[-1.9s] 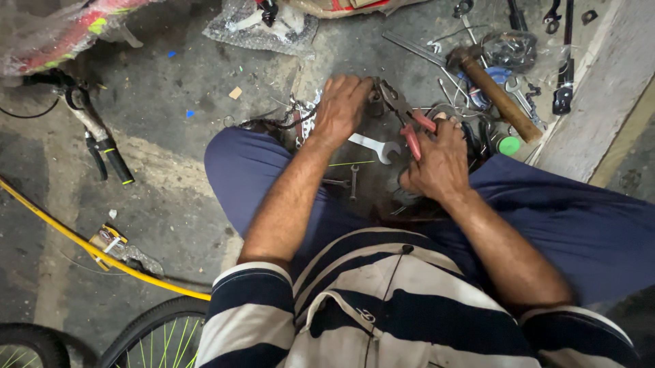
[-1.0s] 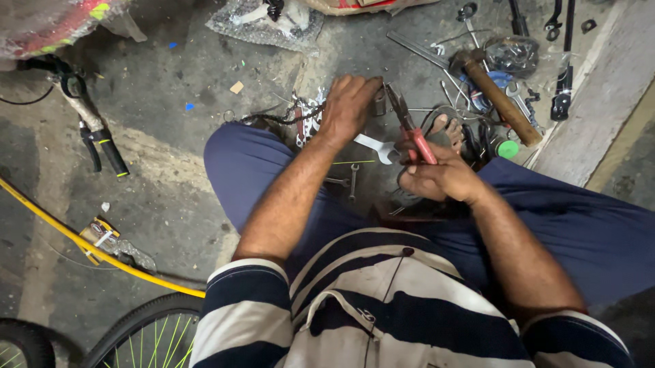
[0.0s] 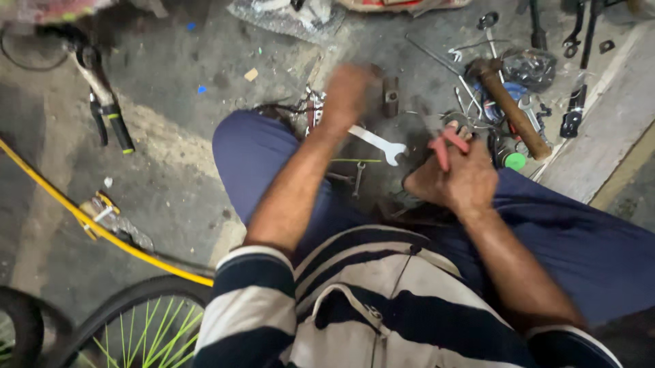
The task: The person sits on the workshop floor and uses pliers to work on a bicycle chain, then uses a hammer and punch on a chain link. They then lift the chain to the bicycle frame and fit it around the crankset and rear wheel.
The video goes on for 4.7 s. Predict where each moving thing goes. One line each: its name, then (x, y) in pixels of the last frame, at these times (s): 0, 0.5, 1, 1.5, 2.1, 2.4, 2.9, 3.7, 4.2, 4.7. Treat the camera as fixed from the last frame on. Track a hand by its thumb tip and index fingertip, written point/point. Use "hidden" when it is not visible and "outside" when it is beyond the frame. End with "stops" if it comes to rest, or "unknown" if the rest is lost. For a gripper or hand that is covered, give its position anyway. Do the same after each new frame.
red-handled pliers: (437, 133) (433, 134) (422, 123) (422, 127) (416, 125) (416, 126) (424, 123) (422, 124) (425, 121) (428, 130)
dark bicycle chain: (302, 108) (310, 104) (315, 104) stops
left hand: (365, 89)/(375, 74) (377, 90)/(388, 67) (390, 98)/(397, 81) (399, 96)/(398, 82) (392, 96)/(393, 83) (392, 98)/(391, 84) (394, 90)/(395, 77) (398, 93)/(400, 79) (383, 100)/(396, 81) (391, 112)/(399, 91)
right hand: (446, 162)/(448, 146) (426, 172)/(434, 141) (412, 160)/(424, 130) (417, 162)/(416, 145) (411, 164)/(415, 150) (411, 164)/(416, 145) (421, 157)/(415, 141) (416, 160)/(420, 135) (431, 163)/(433, 139) (436, 163)/(439, 148)

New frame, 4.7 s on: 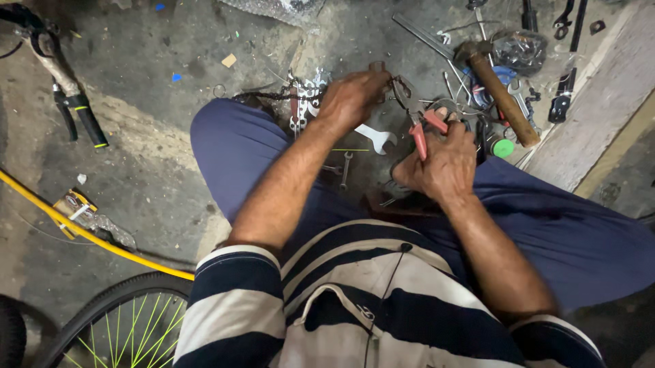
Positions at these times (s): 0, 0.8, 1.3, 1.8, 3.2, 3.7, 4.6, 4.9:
red-handled pliers: (416, 119) (414, 128) (411, 133) (411, 132) (417, 126) (415, 138) (417, 134) (411, 138)
left hand: (377, 100)/(386, 78) (377, 101)/(384, 85) (379, 100)/(383, 84) (372, 100)/(381, 82) (378, 100)/(383, 87) (380, 103)/(382, 96) (383, 108)/(386, 97) (383, 102)/(384, 89)
right hand: (424, 153)/(426, 137) (414, 175)/(408, 161) (415, 181)/(402, 171) (417, 179)/(407, 174) (422, 167)/(423, 145) (415, 187)/(410, 184) (416, 178)/(416, 152) (415, 189)/(401, 182)

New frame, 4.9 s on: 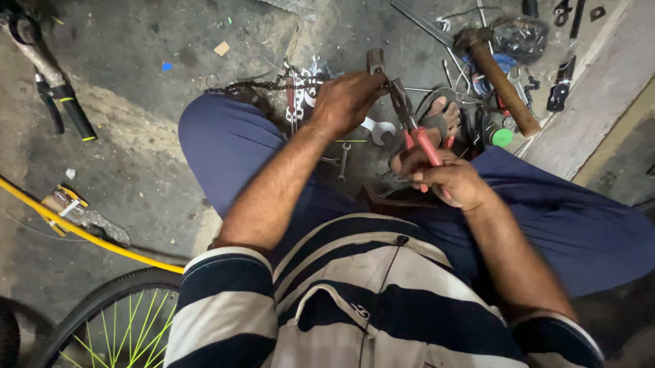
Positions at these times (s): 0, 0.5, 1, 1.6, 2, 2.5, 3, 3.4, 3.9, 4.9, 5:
red-handled pliers: (411, 128) (418, 121) (412, 129) (411, 129) (415, 122) (405, 131) (418, 123) (404, 114) (424, 98) (418, 130) (413, 131)
dark bicycle chain: (294, 86) (298, 81) (296, 83) (297, 86) (300, 84) (294, 90) (295, 83) (303, 122) (296, 112) (377, 103) (372, 115)
left hand: (384, 91)/(384, 78) (385, 94)/(387, 78) (380, 95)/(382, 79) (381, 99)/(383, 81) (382, 99)/(385, 82) (372, 91)/(379, 74) (385, 80)/(383, 58) (384, 43)/(389, 37) (395, 40)/(396, 32) (378, 85)/(383, 68) (377, 93)/(382, 77)
right hand: (416, 179)/(402, 173) (421, 160)/(425, 128) (417, 185)/(405, 176) (413, 184)/(404, 177) (420, 154)/(424, 136) (408, 176)/(399, 155) (415, 165)/(403, 143) (398, 153)/(393, 139) (410, 132)/(408, 110) (413, 173)/(418, 138) (414, 175)/(421, 134)

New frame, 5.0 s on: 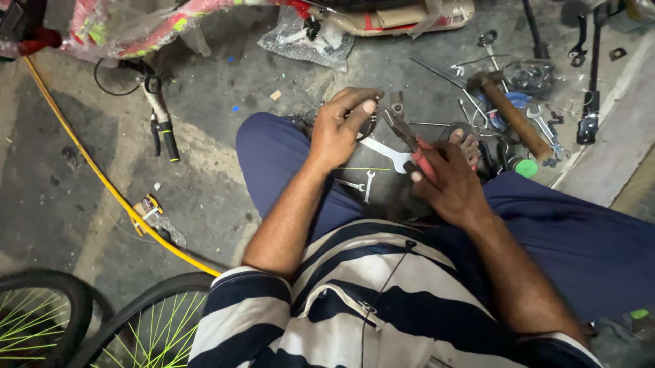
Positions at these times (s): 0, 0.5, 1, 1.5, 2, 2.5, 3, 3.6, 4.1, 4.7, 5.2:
red-handled pliers: (412, 145) (414, 146) (411, 150) (417, 158) (419, 164) (403, 181) (402, 180) (416, 177) (435, 187) (440, 192) (445, 186)
dark bicycle chain: (368, 125) (304, 128) (311, 133) (320, 144) (320, 137) (324, 125) (318, 126) (313, 134) (320, 142) stops
left hand: (370, 106)/(376, 96) (372, 114)/(380, 104) (375, 110)/(371, 113) (378, 117)/(376, 118) (382, 125)/(378, 127) (369, 143)/(364, 144) (365, 155)/(365, 151) (374, 152)/(373, 146) (387, 163)/(385, 155) (385, 165)/(381, 151) (387, 160)/(389, 154)
right hand: (415, 184)/(420, 148) (419, 179)/(424, 143) (422, 179)/(430, 154) (427, 176)/(440, 151) (433, 186)/(439, 159) (416, 202)/(422, 178) (428, 205)/(432, 176) (428, 202)/(429, 171) (451, 212)/(454, 181) (454, 217)/(455, 186) (468, 209)/(467, 171)

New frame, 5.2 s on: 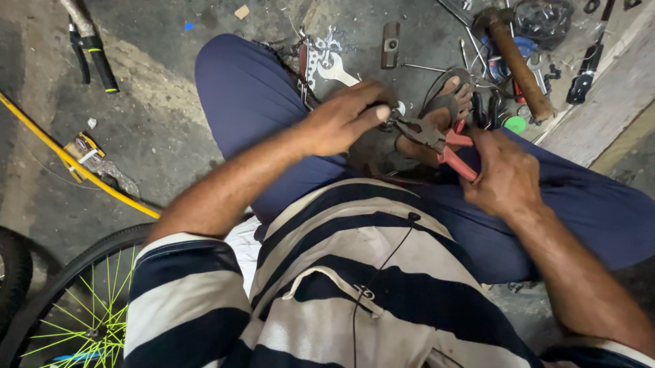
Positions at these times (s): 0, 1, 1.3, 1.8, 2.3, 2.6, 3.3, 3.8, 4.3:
red-handled pliers: (442, 144) (434, 153) (431, 156) (457, 150) (452, 152) (449, 153) (426, 137) (406, 127) (405, 129)
dark bicycle chain: (306, 89) (299, 77) (304, 77) (301, 74) (323, 88) (303, 89) (301, 77) (298, 77) (293, 77)
left hand: (389, 114)/(390, 104) (375, 156)/(375, 130) (375, 150)/(373, 134) (376, 109)/(375, 106) (401, 130)/(400, 129) (398, 122)/(386, 129) (386, 92)/(385, 104) (382, 92)/(379, 91) (386, 102)/(367, 97)
right hand: (463, 170)/(469, 129) (471, 171)/(469, 132) (465, 179)/(462, 136) (499, 174)/(503, 133) (494, 175)/(500, 132) (482, 169)/(485, 134) (422, 171)/(415, 145) (403, 168)/(402, 135) (404, 179)/(401, 145)

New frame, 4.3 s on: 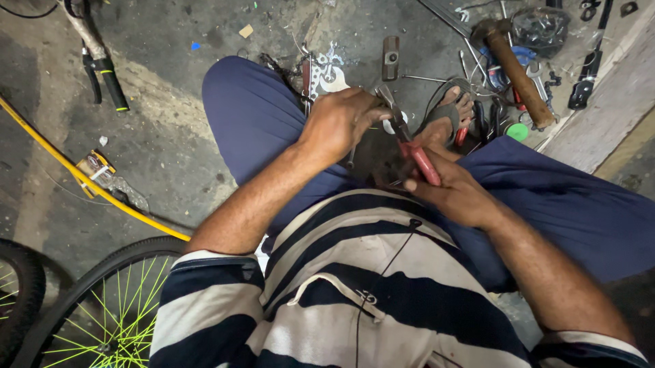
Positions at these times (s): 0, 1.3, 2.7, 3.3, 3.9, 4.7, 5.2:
red-handled pliers: (407, 141) (397, 147) (399, 148) (396, 151) (402, 143) (401, 147) (400, 149)
dark bicycle chain: (297, 95) (307, 101) (312, 107) (305, 101) (307, 101) stops
left hand: (387, 116)/(369, 111) (373, 119)/(369, 108) (377, 117)/(377, 111) (372, 130)/(370, 119) (380, 114)/(375, 112) (375, 116)/(379, 122) (378, 125)/(373, 115)
right hand: (408, 189)/(404, 156) (391, 197)/(396, 150) (393, 202)/(395, 153) (393, 202)/(393, 153) (394, 196)/(399, 147) (395, 200)/(396, 152) (396, 202)/(396, 153)

